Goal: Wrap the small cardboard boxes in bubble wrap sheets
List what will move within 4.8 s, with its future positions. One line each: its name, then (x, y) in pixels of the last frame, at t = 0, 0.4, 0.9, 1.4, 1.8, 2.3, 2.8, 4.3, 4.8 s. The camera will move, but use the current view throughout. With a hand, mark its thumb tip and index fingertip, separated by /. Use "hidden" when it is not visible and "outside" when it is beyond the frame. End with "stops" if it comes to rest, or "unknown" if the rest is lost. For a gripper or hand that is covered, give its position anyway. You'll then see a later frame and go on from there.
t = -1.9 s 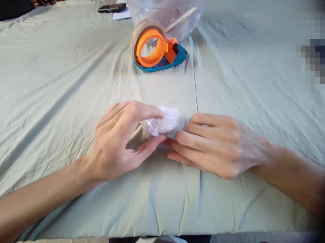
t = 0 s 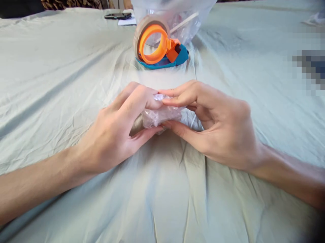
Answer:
small cardboard box: (158, 116) (160, 116) (151, 116) (150, 118) (147, 113) (151, 114) (151, 111) (156, 112) (154, 116)
bubble wrap sheet: (160, 113) (163, 116) (156, 115) (158, 118) (154, 112) (158, 115) (159, 111) (161, 109) (162, 116)
left hand: (158, 127)/(163, 107) (157, 129)/(163, 82) (151, 116)/(169, 94) (148, 118)/(168, 98) (148, 119)/(164, 90) (152, 121)/(166, 99) (162, 126)/(157, 90) (163, 126)/(161, 94) (155, 132)/(166, 94)
right hand: (167, 121)/(170, 117) (178, 128)/(152, 91) (178, 108)/(170, 116) (185, 105)/(175, 123) (175, 114)/(171, 104) (172, 114)/(185, 118) (169, 128)/(184, 111) (175, 120)/(171, 127) (198, 89)/(203, 99)

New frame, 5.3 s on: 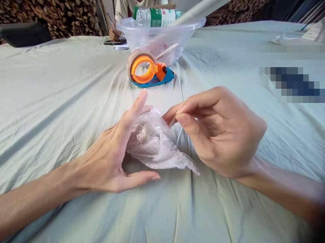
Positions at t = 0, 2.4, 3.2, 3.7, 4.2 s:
small cardboard box: (142, 137) (113, 132) (131, 127) (155, 115) (194, 94)
bubble wrap sheet: (155, 142) (129, 137) (140, 133) (158, 173) (140, 184)
piece of clear tape: (175, 117) (308, 240) hidden hidden hidden
left hand: (150, 161)/(151, 89) (137, 149)/(139, 116) (141, 144)/(145, 121) unknown
right hand: (172, 116)/(179, 118) outside outside/(288, 216) (169, 126)/(136, 119) (154, 167)/(142, 135)

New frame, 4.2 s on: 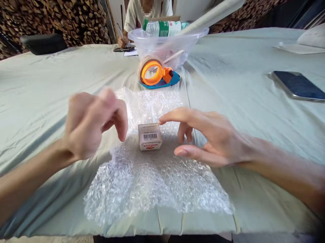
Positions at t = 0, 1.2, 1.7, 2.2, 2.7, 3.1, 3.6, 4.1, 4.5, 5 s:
small cardboard box: (150, 136) (150, 136) (150, 136) (150, 136) (203, 95) (207, 89) (163, 104) (159, 112) (160, 111) (160, 109)
bubble wrap sheet: (155, 165) (164, 132) (161, 137) (164, 139) stops
right hand: (167, 152)/(156, 126) (179, 112)/(170, 88) (170, 140)/(164, 105) (189, 96)/(191, 72) (198, 99)/(192, 89) (199, 95)/(197, 76) (171, 112)/(154, 93) (170, 112)/(154, 94) (169, 115)/(158, 96) (167, 113)/(161, 93)

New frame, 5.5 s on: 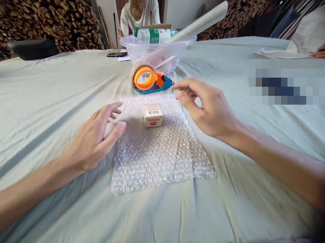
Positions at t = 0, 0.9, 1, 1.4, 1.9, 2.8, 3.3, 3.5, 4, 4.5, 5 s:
small cardboard box: (153, 115) (153, 115) (153, 115) (152, 115) (150, 117) (148, 125) (149, 127) (147, 121) (151, 126) stops
bubble wrap sheet: (158, 143) (160, 140) (160, 142) (148, 142) (148, 147) (143, 151) (147, 154) (151, 153) (155, 155) (156, 159) (154, 155)
left hand: (126, 125)/(123, 106) (138, 123)/(137, 114) (137, 122)/(137, 112) (137, 122)/(136, 110) (134, 121)/(130, 106) (136, 117)/(137, 106) (138, 123)/(149, 116) (139, 123)/(145, 113) (145, 122)/(146, 124) (148, 122)/(131, 105) (148, 123)/(142, 105)
right hand: (174, 97)/(168, 92) (173, 101)/(179, 94) (173, 102)/(177, 101) (159, 123)/(153, 117) (160, 118)/(153, 120) (154, 133)/(146, 128) (159, 124)/(147, 129) (159, 126)/(144, 126) (156, 124)/(151, 124) (153, 117)/(153, 121) (148, 122)/(152, 119)

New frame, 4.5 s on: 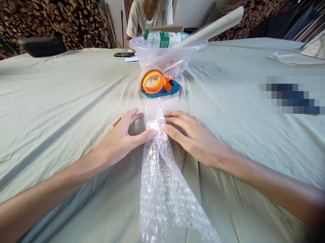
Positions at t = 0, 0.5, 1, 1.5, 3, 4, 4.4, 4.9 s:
bubble wrap sheet: (161, 165) (161, 163) (161, 169) (159, 175) (157, 169) (160, 150) (161, 143) (157, 140)
left hand: (156, 130)/(138, 109) (156, 130)/(150, 111) (152, 132)/(161, 126) (156, 133)/(160, 132) (152, 140)/(154, 136) (153, 147)/(155, 148) (163, 141)/(149, 150) (166, 138)/(141, 140)
right hand: (161, 125)/(160, 127) (158, 131)/(161, 128) (164, 132)/(159, 128) (173, 133)/(157, 138) (166, 140)/(162, 142) (160, 148)/(172, 149) (173, 154)/(168, 157) (167, 141)/(179, 155)

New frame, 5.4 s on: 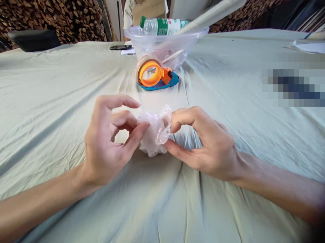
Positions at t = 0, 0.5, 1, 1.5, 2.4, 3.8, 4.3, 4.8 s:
small cardboard box: (154, 138) (154, 138) (155, 137) (154, 136) (157, 136) hidden (145, 140) (151, 144)
bubble wrap sheet: (154, 132) (154, 135) (155, 135) (154, 134) (157, 138) hidden (145, 141) (151, 145)
piece of clear tape: hidden hidden hidden hidden hidden (295, 223) (311, 231) hidden
left hand: (149, 123)/(140, 113) (145, 122)/(151, 127) (161, 151)/(160, 120) (155, 146)/(156, 127) (157, 152)/(161, 127) unknown
right hand: (164, 135)/(171, 138) (161, 136)/(157, 131) (160, 138)/(159, 123) (155, 151)/(153, 112) (162, 151)/(151, 118) outside outside unknown

